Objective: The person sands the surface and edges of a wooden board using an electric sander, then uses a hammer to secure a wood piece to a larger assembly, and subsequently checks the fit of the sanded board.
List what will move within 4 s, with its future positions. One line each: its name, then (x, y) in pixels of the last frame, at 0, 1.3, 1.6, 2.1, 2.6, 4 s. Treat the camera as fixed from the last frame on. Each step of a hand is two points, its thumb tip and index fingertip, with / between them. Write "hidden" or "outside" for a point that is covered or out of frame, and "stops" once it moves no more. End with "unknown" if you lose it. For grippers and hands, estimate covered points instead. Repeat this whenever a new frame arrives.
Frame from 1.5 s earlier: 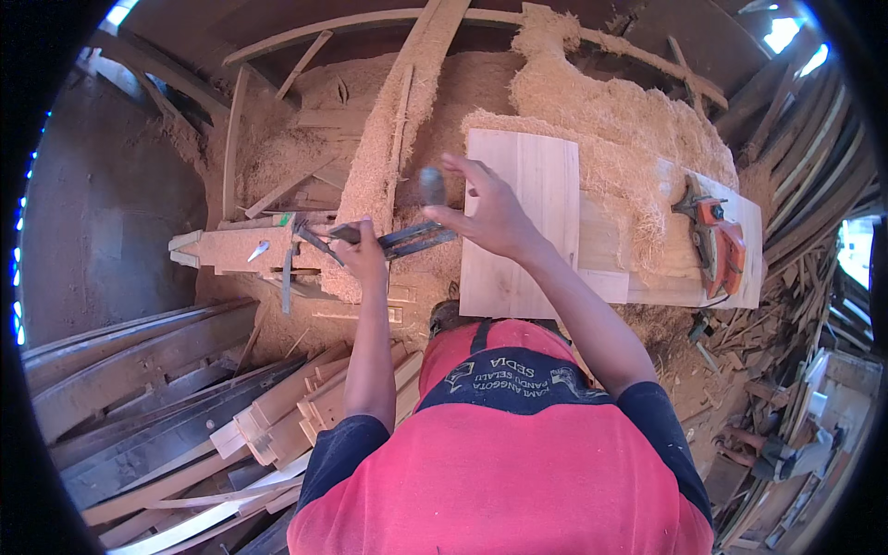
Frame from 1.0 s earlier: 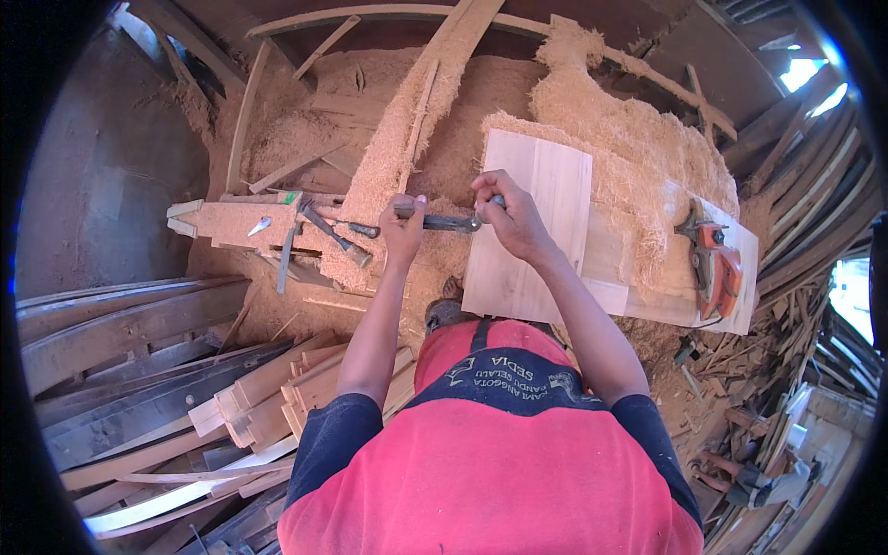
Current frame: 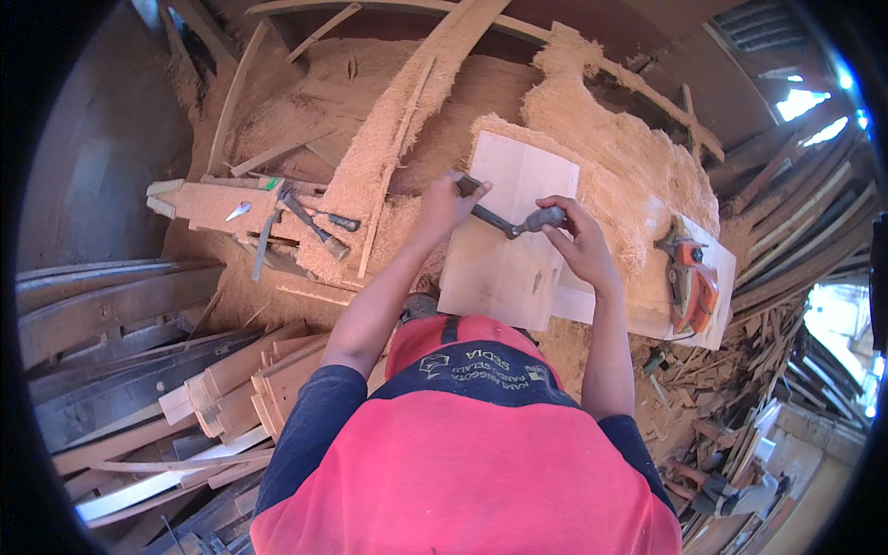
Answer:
orange electric planer (sander): (690, 280) (690, 280) (690, 280) (690, 280) (689, 279) (573, 375)
left hand: (490, 189)/(471, 193) (482, 190)/(459, 176) (567, 225)/(548, 193) (551, 221)/(542, 216) (525, 199)/(519, 207) (606, 414)/(624, 388)
right hand: (544, 230)/(549, 210) (518, 225)/(537, 209) (544, 237)/(566, 219) (649, 347)/(649, 347) (698, 304)/(711, 295) (615, 390)/(603, 394)

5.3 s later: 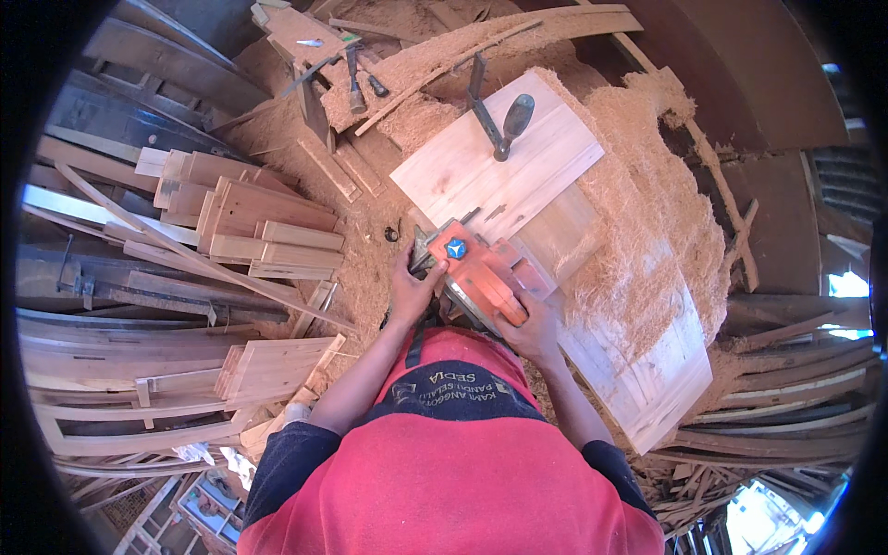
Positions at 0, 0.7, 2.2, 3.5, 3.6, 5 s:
orange electric planer (sander): (480, 276) (448, 247) (465, 269) (457, 260) (452, 253) (394, 191)
left hand: (446, 265)/(412, 243) (414, 235)/(386, 218) (427, 256)/(398, 236) (419, 248)/(393, 228) (412, 241)/(388, 222) (358, 181)/(339, 172)
right hand: (496, 311)/(508, 301) (465, 280)/(477, 270) (476, 307)/(493, 292) (467, 298)/(483, 281) (460, 291)/(479, 275) (395, 218)/(415, 207)

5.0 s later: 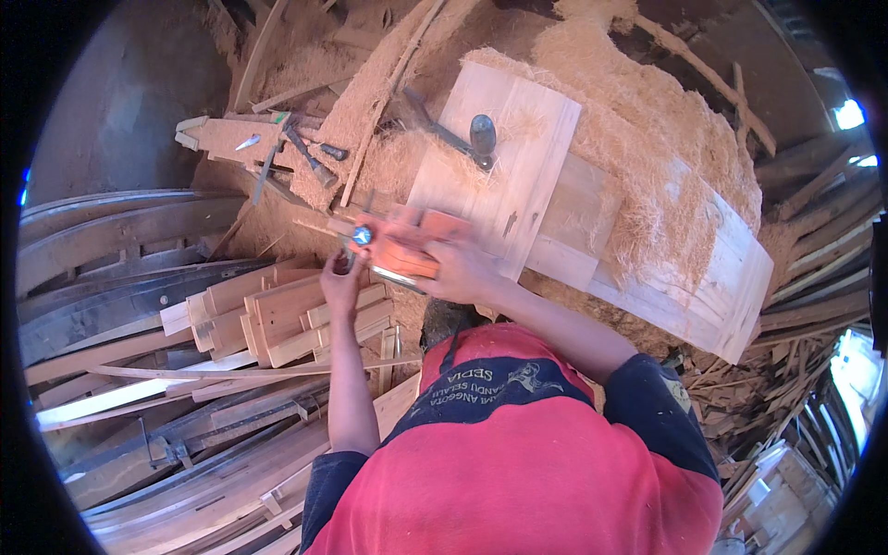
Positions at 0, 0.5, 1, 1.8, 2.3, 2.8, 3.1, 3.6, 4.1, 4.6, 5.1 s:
orange electric planer (sander): (404, 248) (501, 285) (416, 255) (493, 284) (390, 243) (503, 285) (423, 255) (491, 276) (435, 262) (477, 277) (463, 273)
left hand: (367, 255)/(346, 252) (459, 290)/(425, 280) (379, 259)/(361, 256) (453, 286)/(422, 278) (355, 252)/(340, 248) (465, 289)/(430, 281) (387, 260)/(364, 257) (447, 283)/(418, 275) (399, 267)/(376, 261) (434, 283)/(411, 274) (421, 280)/(391, 271)
right hand: (418, 282)/(431, 261) (522, 320)/(531, 293) (433, 290)/(448, 268) (517, 317)/(526, 293) (412, 282)/(422, 256) (527, 318)/(534, 294) (442, 286)/(453, 264) (509, 314)/(516, 283) (454, 295)/(467, 272) (500, 315)/(516, 295) (485, 310)/(500, 291)

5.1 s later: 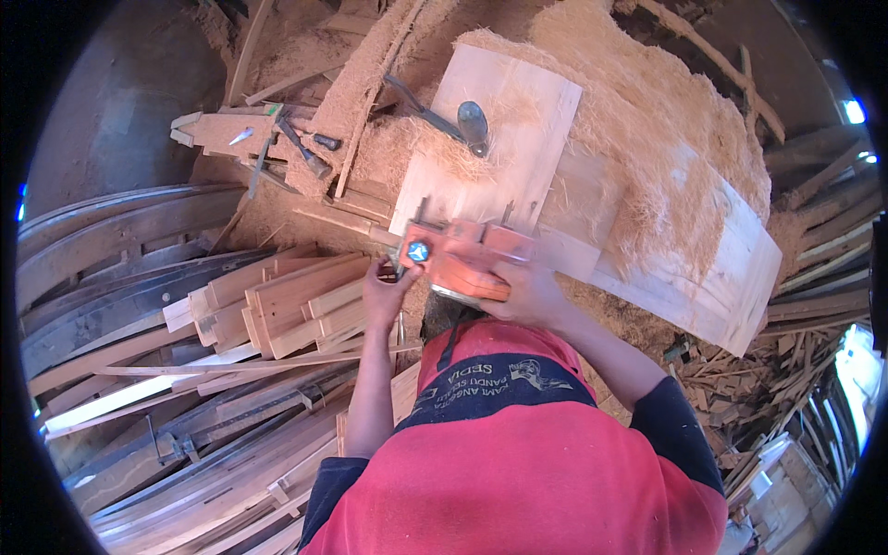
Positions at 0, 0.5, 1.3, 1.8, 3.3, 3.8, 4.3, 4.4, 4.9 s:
orange electric planer (sander): (461, 264) (399, 245) (426, 252) (475, 271) (509, 282) (393, 236) (513, 274) (478, 263) (459, 252)
left hand: (419, 270)/(389, 261) (357, 250)/(355, 245) (385, 260)/(367, 253) (433, 278)/(406, 264) (469, 284)/(427, 268) (363, 240)/(344, 234) (479, 279)/(436, 264) (441, 267)/(405, 256) (426, 259)/(392, 248)
right hand: (483, 304)/(499, 284) (420, 288)/(430, 265) (445, 292)/(459, 270) (503, 310)/(516, 288) (537, 324)/(543, 302) (423, 277)/(424, 250) (547, 313)/(548, 291) (512, 298)/(518, 284) (500, 285)/(502, 268)

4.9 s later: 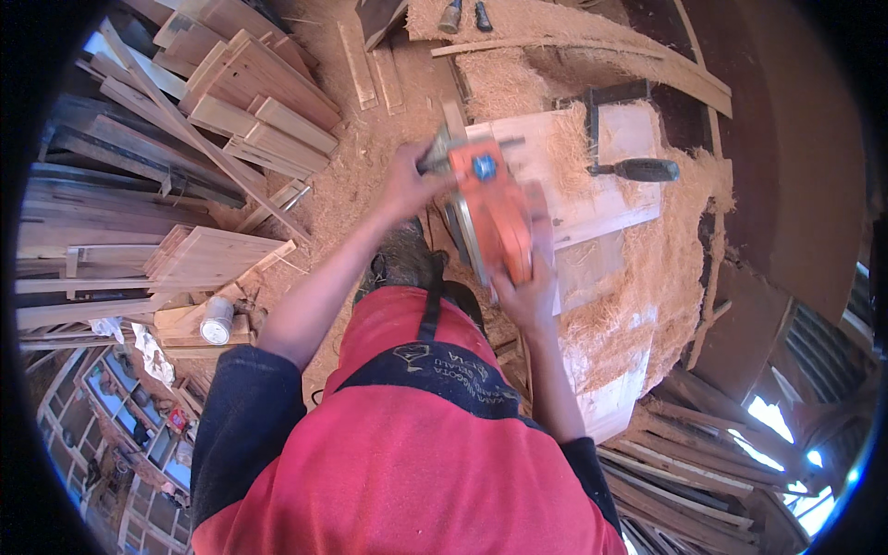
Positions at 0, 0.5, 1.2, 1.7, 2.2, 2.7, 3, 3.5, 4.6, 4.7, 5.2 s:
orange electric planer (sander): (495, 211) (497, 212) (514, 287) (476, 131) (514, 282) (478, 136) (515, 284) (484, 152) (477, 126) (489, 160) (512, 259)
left hand: (464, 184)/(435, 142) (460, 176)/(440, 146) (484, 259)/(453, 209) (440, 100)/(424, 79) (483, 254)/(453, 204) (440, 105)/(426, 85) (483, 252)/(453, 202) (446, 118)/(428, 96) (440, 100)/(424, 79) (452, 128)/(434, 101) (478, 230)/(449, 181)
right hand: (499, 268)/(513, 258) (497, 266)/(514, 257) (517, 337)/(526, 328) (478, 178)/(497, 171) (516, 333)/(528, 328) (481, 182)/(500, 174) (511, 330)/(528, 322) (486, 198)/(503, 189) (473, 173)/(495, 166) (485, 209)/(506, 199) (515, 313)/(524, 303)

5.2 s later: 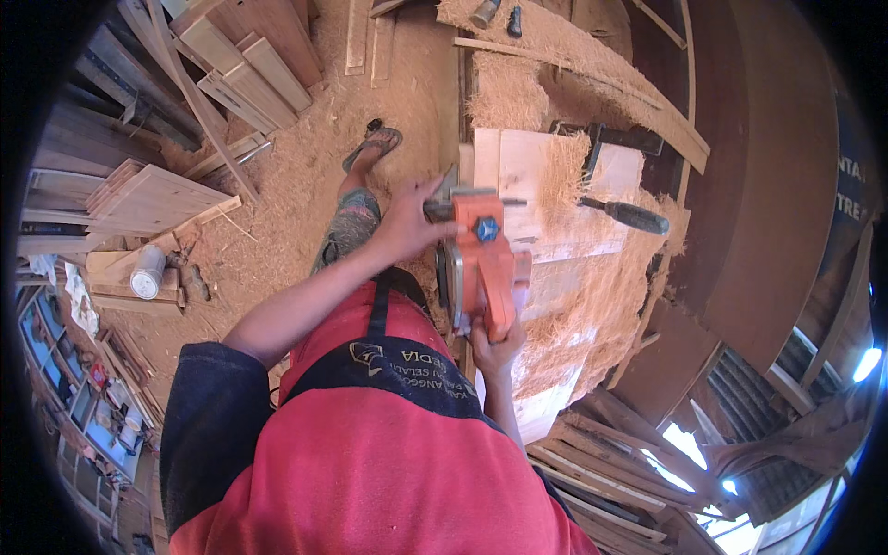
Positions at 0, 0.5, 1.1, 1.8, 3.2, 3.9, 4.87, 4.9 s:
orange electric planer (sander): (487, 266) (491, 171) (485, 242) (483, 305) (488, 207) (483, 304) (493, 228) (492, 246)
left hand: (459, 231)/(439, 174) (465, 129)/(452, 96) (455, 199)/(440, 147) (458, 268)/(440, 212) (462, 160)/(450, 114) (459, 271)/(442, 214) (464, 186)/(449, 128) (463, 207)/(447, 148)
right hand: (479, 319)/(489, 311) (480, 217)/(500, 212) (477, 296)/(489, 287) (475, 348)/(487, 343) (479, 261)/(492, 252) (477, 353)/(487, 345) (488, 278)/(499, 265) (486, 296)/(498, 283)

